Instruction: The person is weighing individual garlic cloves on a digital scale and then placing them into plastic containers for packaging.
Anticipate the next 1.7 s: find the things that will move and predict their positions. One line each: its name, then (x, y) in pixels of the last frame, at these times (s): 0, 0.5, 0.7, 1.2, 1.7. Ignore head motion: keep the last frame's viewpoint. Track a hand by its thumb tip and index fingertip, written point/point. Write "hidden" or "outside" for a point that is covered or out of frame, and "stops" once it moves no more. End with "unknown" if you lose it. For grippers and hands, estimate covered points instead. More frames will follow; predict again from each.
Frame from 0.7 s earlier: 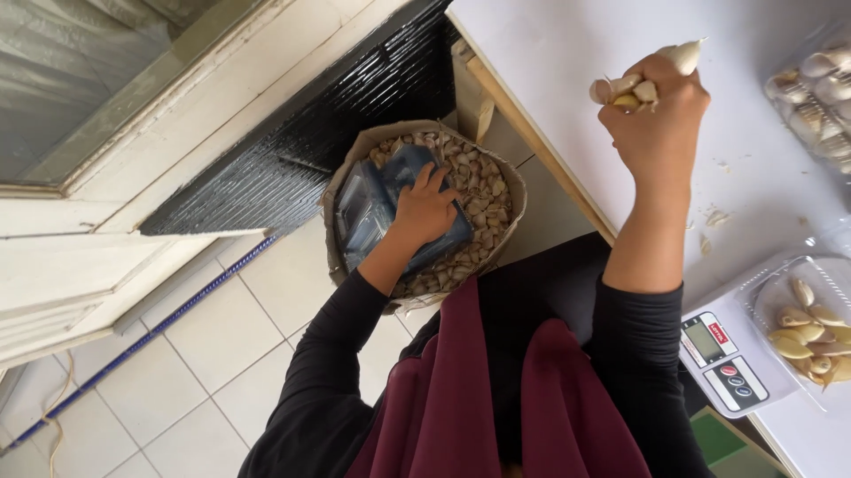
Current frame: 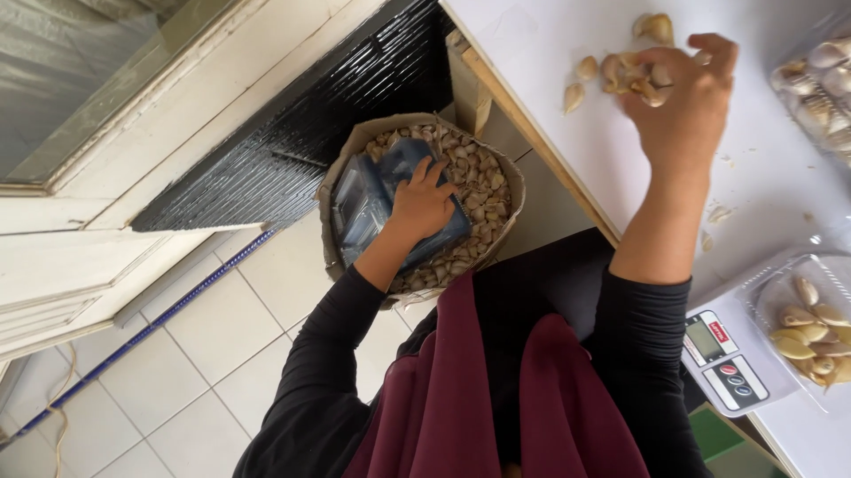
right hand: (620, 93)/(642, 60) (480, 224)/(473, 205) (481, 216)/(456, 179) (463, 236)/(462, 191) (466, 216)/(466, 202)

